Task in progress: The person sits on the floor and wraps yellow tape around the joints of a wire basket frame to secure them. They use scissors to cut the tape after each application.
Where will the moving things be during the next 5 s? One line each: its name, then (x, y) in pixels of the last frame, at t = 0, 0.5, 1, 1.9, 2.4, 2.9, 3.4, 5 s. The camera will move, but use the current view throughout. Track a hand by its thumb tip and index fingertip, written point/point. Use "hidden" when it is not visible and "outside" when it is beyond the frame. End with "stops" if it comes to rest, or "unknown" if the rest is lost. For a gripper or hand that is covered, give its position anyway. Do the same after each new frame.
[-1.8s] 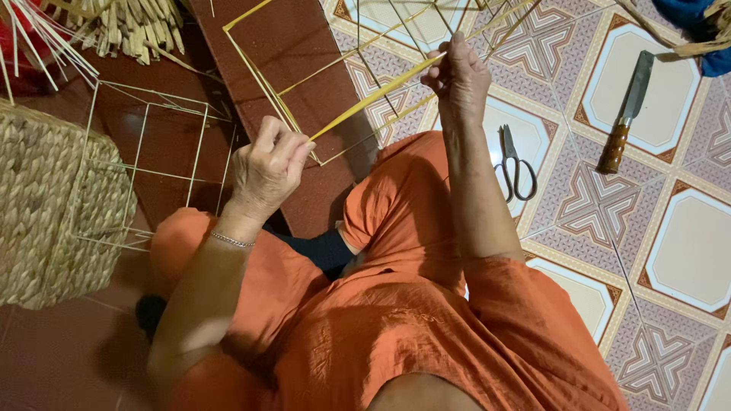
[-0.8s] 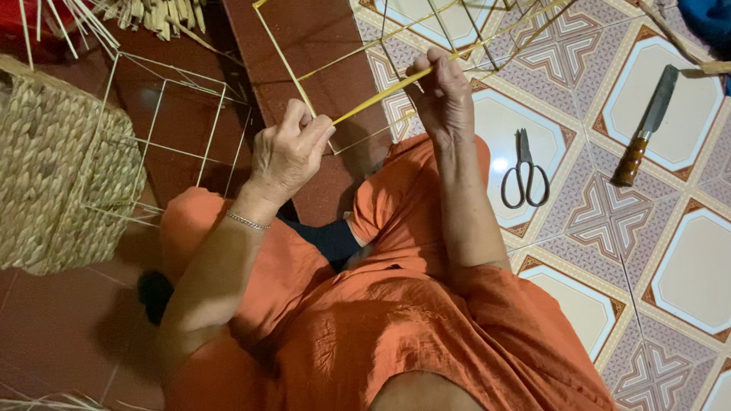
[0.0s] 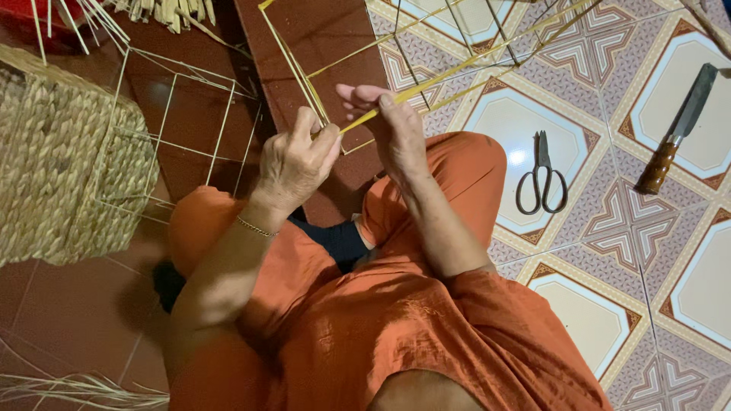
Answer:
wire basket frame with yellow tape: (416, 48) (426, 50) (428, 48) (442, 43) (438, 46) (434, 52) (433, 52) hidden
roll of yellow tape: hidden hidden hidden hidden hidden (319, 143) (298, 145) (382, 3)
left hand: (338, 136)/(329, 135) (348, 137)/(339, 133) (339, 129)/(334, 133) (348, 133)/(340, 132) (343, 131)/(335, 127) (331, 152)/(311, 88) (297, 165)/(294, 155) outside/(327, 30)
right hand: (386, 95)/(361, 88) (400, 98)/(394, 101) (369, 114)/(345, 117) (483, 58)/(465, 64) (392, 102)/(383, 108) (356, 133)/(356, 125) (343, 121)/(352, 122) unknown

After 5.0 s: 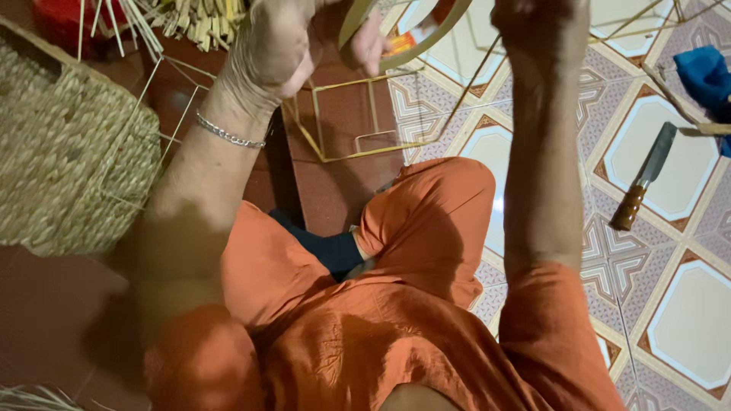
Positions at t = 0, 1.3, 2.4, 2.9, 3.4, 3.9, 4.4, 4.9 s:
wire basket frame with yellow tape: hidden (433, 52) (454, 51) (451, 46) (436, 45) (425, 43) stops
roll of yellow tape: (405, 23) (209, 90) (154, 96) (167, 94) hidden hidden hidden hidden
left hand: outside/(357, 42) (257, 54)/(218, 65) (298, 64)/(259, 56) (274, 51)/(290, 34) (358, 69)/(347, 68) (363, 69)/(346, 69) stops

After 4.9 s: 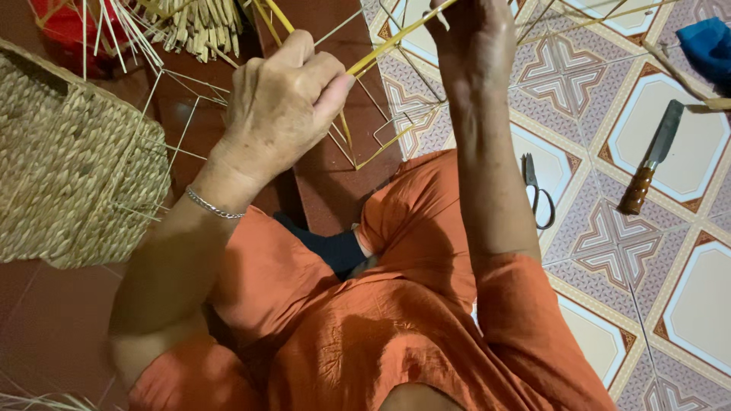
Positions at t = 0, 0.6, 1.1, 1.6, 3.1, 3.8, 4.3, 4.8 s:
wire basket frame with yellow tape: (402, 46) (401, 43) (389, 82) hidden (341, 73) (333, 69) (345, 67) (345, 67)
black scissors: (533, 192) (533, 192) (533, 192) (533, 192) (387, 176) (343, 137) (381, 153) (533, 212)
left hand: (349, 75)/(331, 79) (339, 66)/(317, 70) (317, 71)/(320, 65) unknown
right hand: outside (375, 33)/(367, 45) (362, 48)/(353, 53) (494, 152)/(496, 154) (471, 190)/(383, 143) (372, 144)/(353, 108) (407, 169)/(392, 124) (516, 210)/(547, 196)

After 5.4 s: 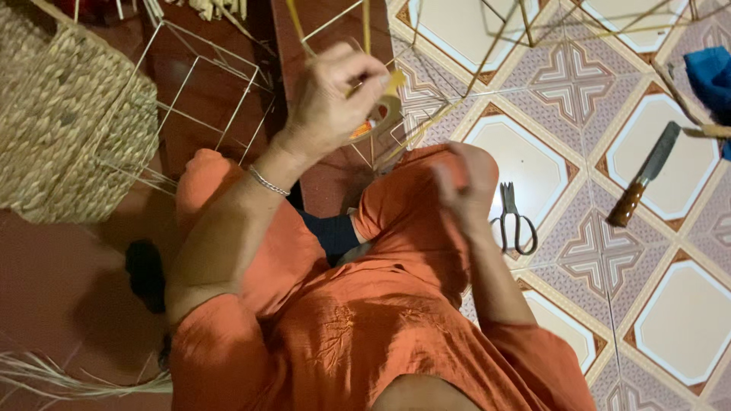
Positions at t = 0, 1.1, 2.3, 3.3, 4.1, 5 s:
wire basket frame with yellow tape: (428, 57) (405, 74) (409, 80) (407, 77) stops
roll of yellow tape: (375, 114) (321, 100) (426, 143) (476, 123) (401, 113) (312, 112)
left hand: (385, 74)/(385, 79) (296, 47)/(302, 49) (408, 156)/(416, 138) (425, 140)/(430, 102) (362, 96)/(369, 83) (343, 98)/(309, 84)
right hand: (441, 166)/(457, 147) (471, 42)/(443, 68) (424, 148)/(427, 148) (467, 110)/(470, 112) (470, 106)/(483, 101) (468, 103)/(478, 101)

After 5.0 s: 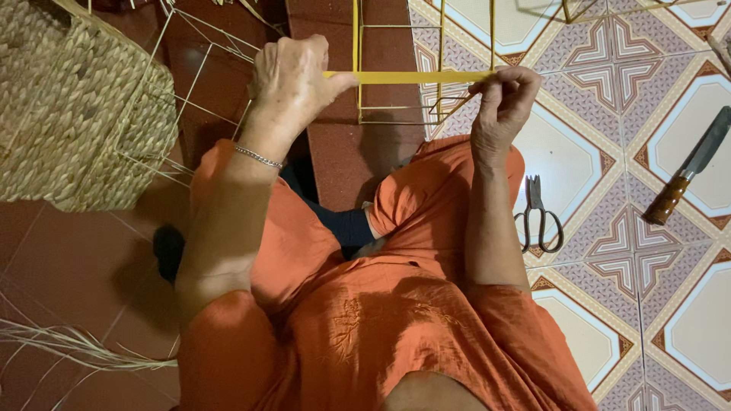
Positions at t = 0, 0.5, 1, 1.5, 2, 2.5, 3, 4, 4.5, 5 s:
wire basket frame with yellow tape: (417, 51) (417, 47) (412, 46) (420, 34) (420, 31) (420, 26) (422, 23) (429, 31) (425, 44) (423, 49)
roll of yellow tape: (310, 98) (276, 97) (277, 89) (309, 108) (309, 108) (309, 108) (309, 108) (309, 108) (327, 115) (343, 121)
left hand: (355, 78)/(319, 65) (350, 69)/(358, 67) (351, 67)/(358, 64) (399, 84)/(389, 90) (408, 95)/(395, 97) (410, 82)/(397, 88) (402, 83)/(402, 78) (397, 81)/(393, 86) (395, 92)/(390, 50) (371, 89)/(367, 82)
right hand: (492, 77)/(504, 75) (486, 74)/(476, 70) (474, 68)/(478, 68) (507, 49)/(508, 50) (487, 57)/(480, 63) (457, 60)/(456, 63) (437, 71)/(434, 77) (523, 29)/(507, 53) (530, 188)/(537, 190) (526, 232)/(541, 225)

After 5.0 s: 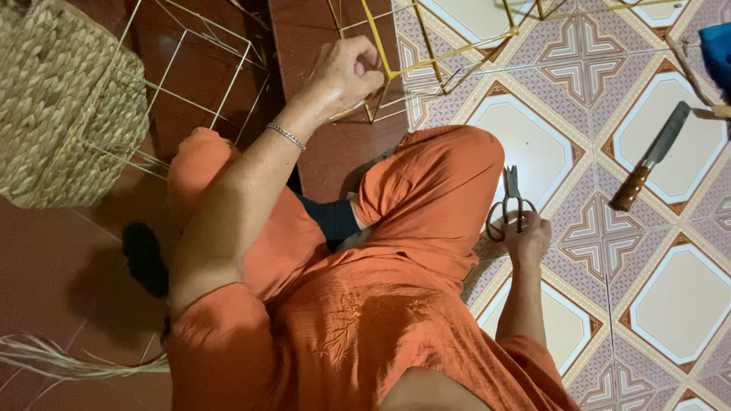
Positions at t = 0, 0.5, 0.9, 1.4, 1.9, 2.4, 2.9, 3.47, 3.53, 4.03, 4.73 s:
wire basket frame with yellow tape: (425, 40) (425, 33) (423, 40) (419, 44) (415, 47) (416, 46) (416, 46) (416, 46) (416, 46) (407, 63) (435, 3)
roll of yellow tape: (348, 108) hidden hidden hidden (335, 123) (339, 123) (353, 125) (343, 106) (341, 103) (323, 70) (191, 50)
black scissors: (512, 204) (515, 218) (485, 163) (383, 133) (380, 133) (386, 130) (387, 133) (513, 189) (513, 190) hidden hidden
left hand: (371, 79)/(366, 71) (382, 80)/(371, 83) (378, 79)/(367, 84) (376, 82)/(366, 85) (372, 81)/(361, 89) (372, 87)/(360, 90) (368, 109)/(360, 111) (381, 98)/(377, 103) (379, 92)/(376, 97) outside outside
right hand: (509, 223)/(522, 216) (509, 213)/(526, 207) (540, 178)/(502, 155) (420, 142)/(397, 129) (415, 138)/(394, 125) (400, 137)/(396, 122) (410, 145)/(404, 125) (496, 199)/(524, 192) (495, 203)/(517, 196) (483, 117)/(481, 93) outside

